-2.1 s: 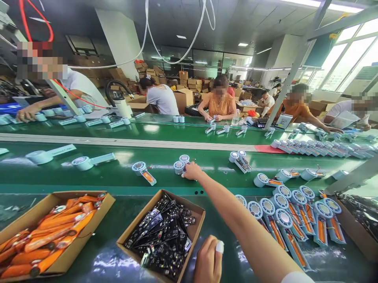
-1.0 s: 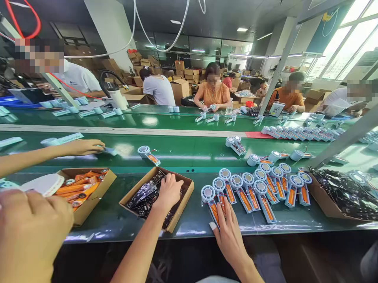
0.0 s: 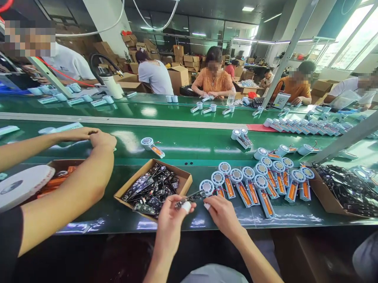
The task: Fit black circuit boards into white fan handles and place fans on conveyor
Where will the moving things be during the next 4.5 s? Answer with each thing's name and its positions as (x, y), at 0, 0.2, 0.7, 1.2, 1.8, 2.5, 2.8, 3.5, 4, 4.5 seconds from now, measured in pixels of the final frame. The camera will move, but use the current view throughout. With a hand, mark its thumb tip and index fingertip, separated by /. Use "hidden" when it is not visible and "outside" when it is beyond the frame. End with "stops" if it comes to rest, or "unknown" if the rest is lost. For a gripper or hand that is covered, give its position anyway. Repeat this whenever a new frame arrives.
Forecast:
black circuit board: (190, 199) (202, 215) (196, 215) (199, 210) (200, 210) (200, 208) (200, 207) (194, 206) stops
left hand: (188, 202)/(181, 198) (202, 217)/(200, 211) (195, 216)/(198, 206) (198, 212)/(199, 224) (193, 217)/(200, 217) (194, 213)/(198, 220) (196, 212)/(200, 218) (190, 215)/(196, 211) (197, 212)/(201, 216) (195, 211)/(199, 213)
right hand: (209, 205)/(203, 205) (211, 208)/(203, 206) (210, 206)/(203, 206) (207, 208)/(205, 213) (206, 207)/(205, 213) (206, 206)/(202, 207) (206, 207)/(201, 208) (200, 205)/(194, 206) (200, 208)/(194, 208) (204, 207)/(197, 210)

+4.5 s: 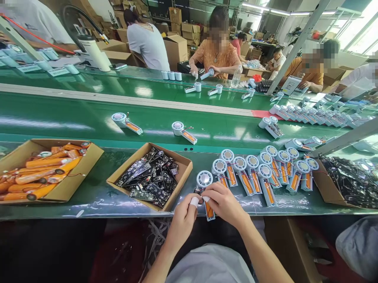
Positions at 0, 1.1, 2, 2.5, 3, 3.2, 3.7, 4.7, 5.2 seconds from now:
pale blue handheld fan body: (207, 190) (207, 190) (207, 190) (207, 190) (207, 190) (207, 190) (207, 190) (203, 194) (203, 198)
black circuit board: (197, 193) (191, 202) (190, 201) (197, 198) (190, 206) (196, 199) (191, 202) (219, 199) (212, 207)
left hand: (197, 199)/(201, 200) (195, 201)/(199, 193) (191, 201)/(193, 192) (193, 204)/(200, 193) (193, 203)/(200, 194) (193, 204)/(201, 193) (195, 201)/(202, 196) (202, 195)/(201, 189) unknown
right hand: (207, 195)/(199, 198) (209, 194)/(203, 191) (202, 192)/(200, 191) (205, 195)/(199, 196) (204, 195)/(199, 198) (203, 195)/(197, 197) (203, 193)/(197, 195) (214, 195)/(215, 185) (206, 207)/(216, 224)

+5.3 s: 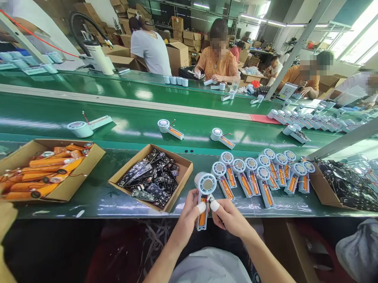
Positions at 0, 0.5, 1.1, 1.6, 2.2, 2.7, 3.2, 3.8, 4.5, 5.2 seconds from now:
pale blue handheld fan body: (204, 197) (205, 190) (200, 187) (202, 182) (199, 180) stops
pale blue handheld fan body: (223, 179) (223, 179) (223, 179) (223, 179) (225, 176) (223, 178) (220, 189) (217, 190) stops
black circuit board: (214, 207) (210, 207) (204, 203) (203, 190) (190, 189) stops
black circuit board: hidden hidden hidden hidden (168, 160) (215, 200) (211, 212) (200, 204) (202, 201) (203, 204)
left hand: (203, 200)/(204, 191) (200, 195)/(202, 193) (199, 193)/(197, 186) (176, 186)/(180, 184) (173, 177)/(163, 175) (215, 206)/(212, 201) (214, 218)/(214, 212) (201, 205)/(199, 200) (210, 199)/(211, 204) (205, 203)/(207, 214)
right hand: (209, 201)/(218, 222) (211, 209)/(209, 197) (208, 210)/(202, 189) (206, 200)/(206, 182) (228, 184)/(223, 183) (226, 184)/(221, 184) (223, 195)/(216, 195) (222, 200)/(214, 199) (219, 203)/(208, 200) (215, 200)/(208, 201)

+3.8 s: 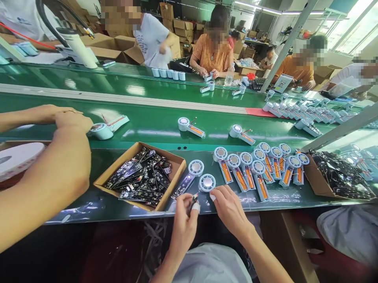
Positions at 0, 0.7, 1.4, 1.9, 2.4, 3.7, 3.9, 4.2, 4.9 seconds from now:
black circuit board: (193, 202) (195, 199) (197, 202) (200, 199) (204, 197) (194, 202) (199, 194) (196, 199) (192, 204)
left hand: (195, 203)/(193, 198) (204, 195)/(205, 201) (199, 201)/(202, 211) (196, 204)/(200, 211) (199, 202)/(202, 211) (199, 198)/(203, 198) (200, 198)/(201, 206) (198, 199)/(199, 196) (196, 203)/(200, 195)
right hand: (216, 196)/(208, 195) (213, 199)/(202, 197) (209, 197)/(202, 198) (208, 196)/(204, 202) (212, 196)/(206, 194) (208, 198)/(198, 196) (207, 200)/(198, 200) (209, 194)/(202, 195) (207, 195)/(203, 199)

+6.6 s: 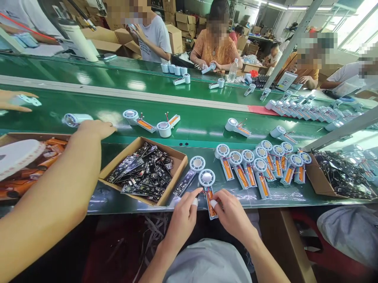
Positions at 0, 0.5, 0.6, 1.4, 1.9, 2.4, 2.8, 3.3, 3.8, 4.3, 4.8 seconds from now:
black circuit board: (194, 198) (194, 198) (193, 199) (194, 200) (194, 199) (194, 199) (192, 199) (197, 200) (214, 209) (225, 207) (227, 192)
left hand: (192, 201)/(203, 189) (192, 203)/(200, 190) (192, 201)/(194, 188) (198, 197)/(201, 192) (198, 197)/(203, 191) (196, 197)/(202, 190) (199, 197)/(205, 191) (202, 197)/(208, 193) (202, 197)/(207, 194) (213, 198)/(212, 186) (214, 188)/(213, 185)
right hand: (216, 201)/(213, 205) (207, 191)/(197, 189) (208, 191)/(198, 189) (209, 192)/(201, 192) (208, 189)/(203, 190) (209, 190)/(200, 192) (207, 188)/(202, 187) (209, 190)/(206, 191) (212, 192)/(210, 192) (216, 205)/(214, 203) (220, 193)/(221, 182)

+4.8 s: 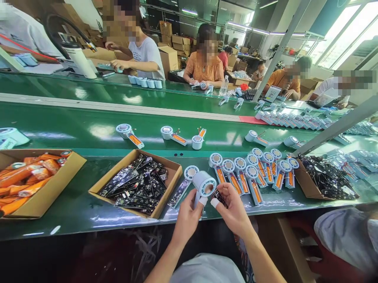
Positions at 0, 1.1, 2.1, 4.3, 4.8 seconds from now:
pale blue handheld fan body: (203, 191) (210, 192) (206, 181) (248, 129) (248, 129)
black circuit board: (220, 199) (211, 205) (211, 193) hidden (251, 135)
pale blue handheld fan body: (198, 140) (198, 140) (198, 140) (222, 132) (213, 125)
left hand: (207, 196)/(207, 193) (209, 201)/(211, 192) (200, 190)/(205, 187) unknown
right hand: (213, 201)/(215, 190) (214, 204)/(217, 214) (215, 205)/(213, 183) (226, 142)/(223, 139) (216, 134)/(217, 132)

